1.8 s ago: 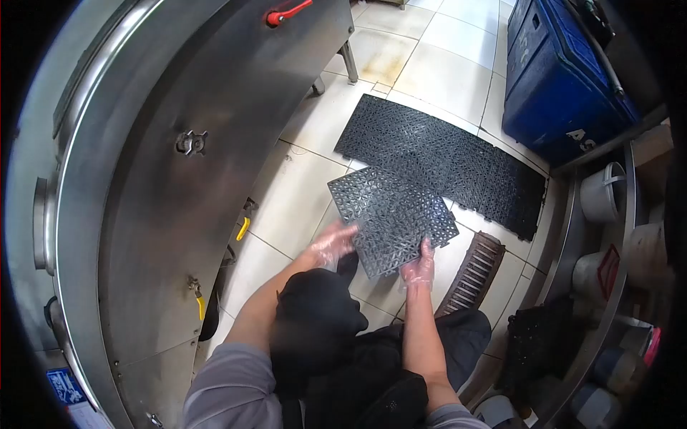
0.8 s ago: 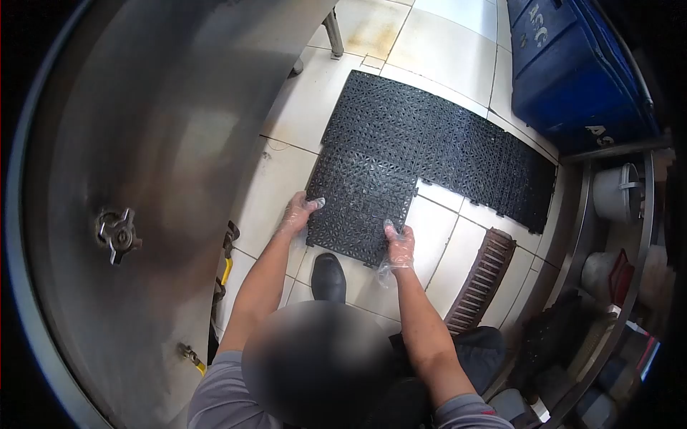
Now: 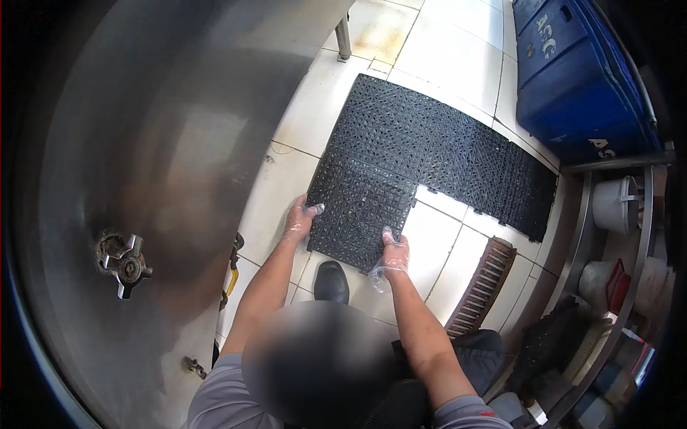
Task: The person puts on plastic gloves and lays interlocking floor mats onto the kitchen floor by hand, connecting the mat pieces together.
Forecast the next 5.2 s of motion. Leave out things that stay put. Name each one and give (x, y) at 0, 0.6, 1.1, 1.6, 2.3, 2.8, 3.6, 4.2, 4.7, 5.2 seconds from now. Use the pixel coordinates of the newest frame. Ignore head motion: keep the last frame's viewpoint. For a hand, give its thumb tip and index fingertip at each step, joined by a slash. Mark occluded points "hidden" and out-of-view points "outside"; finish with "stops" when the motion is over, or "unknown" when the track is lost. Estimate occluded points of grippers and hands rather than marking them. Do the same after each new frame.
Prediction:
black square interlocking mat tile: (545, 345) (545, 345) (545, 345) (545, 345) (545, 345) (546, 347) (536, 299) (455, 251) (441, 247) (442, 247)
left hand: (315, 209)/(306, 194) (319, 209)/(309, 193) (317, 208)/(306, 190) (376, 224)/(372, 190) (419, 212)/(419, 176) (541, 345)/(544, 323) (524, 273)/(522, 252) (422, 206)/(413, 206) (407, 237)/(403, 218) (406, 240)/(403, 223)
right hand: (384, 233)/(390, 237) (390, 232)/(396, 238) (385, 228)/(394, 235) (420, 240)/(437, 236) (549, 359)/(556, 357) (519, 381)/(516, 384) (537, 344)/(535, 335) (437, 279)/(432, 270) (415, 275)/(405, 273) (416, 277)/(414, 273)

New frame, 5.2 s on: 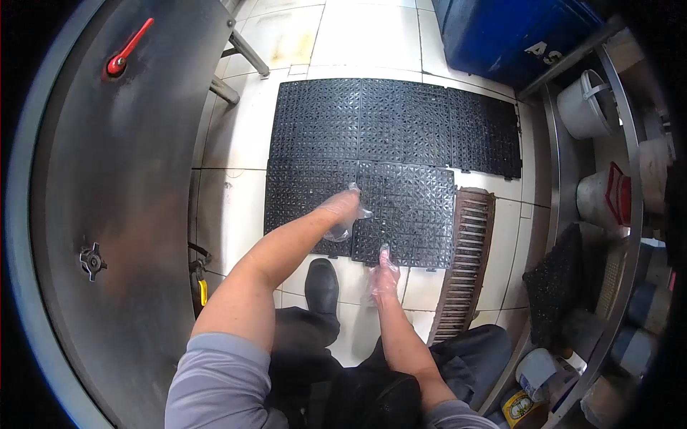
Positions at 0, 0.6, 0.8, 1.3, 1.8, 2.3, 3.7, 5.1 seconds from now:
black square interlocking mat tile: (553, 282) (553, 282) (553, 282) (553, 282) (553, 282) (553, 282) (522, 289) (493, 217)
left hand: (359, 217)/(353, 202) (349, 195)/(347, 191) (352, 180)/(350, 164) (361, 204)/(364, 174) (363, 215)/(364, 174) (362, 212)/(363, 175) (482, 262)/(481, 253) (454, 226)/(463, 198)
right hand: (384, 251)/(383, 248) (383, 247)/(379, 247) (383, 247)/(377, 251) (410, 207)/(431, 180) (403, 211)/(421, 174) (377, 247)/(394, 215) (514, 321)/(511, 313) (486, 248)/(481, 243)

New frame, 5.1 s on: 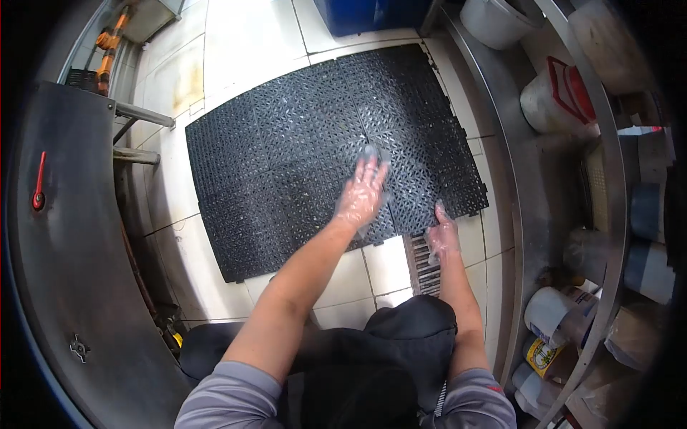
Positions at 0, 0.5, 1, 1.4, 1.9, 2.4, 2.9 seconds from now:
left hand: (386, 197)/(383, 165) (378, 186)/(386, 163) (378, 172)/(377, 144) (375, 173)/(375, 144) (333, 164)/(312, 133) (285, 215)/(264, 185) (234, 237)/(206, 237)
right hand: (438, 205)/(431, 201) (422, 219)/(430, 204) (402, 158)/(403, 135) (392, 142)/(394, 122) (389, 149)/(393, 124) (386, 156)/(389, 124) (389, 160)/(390, 127)

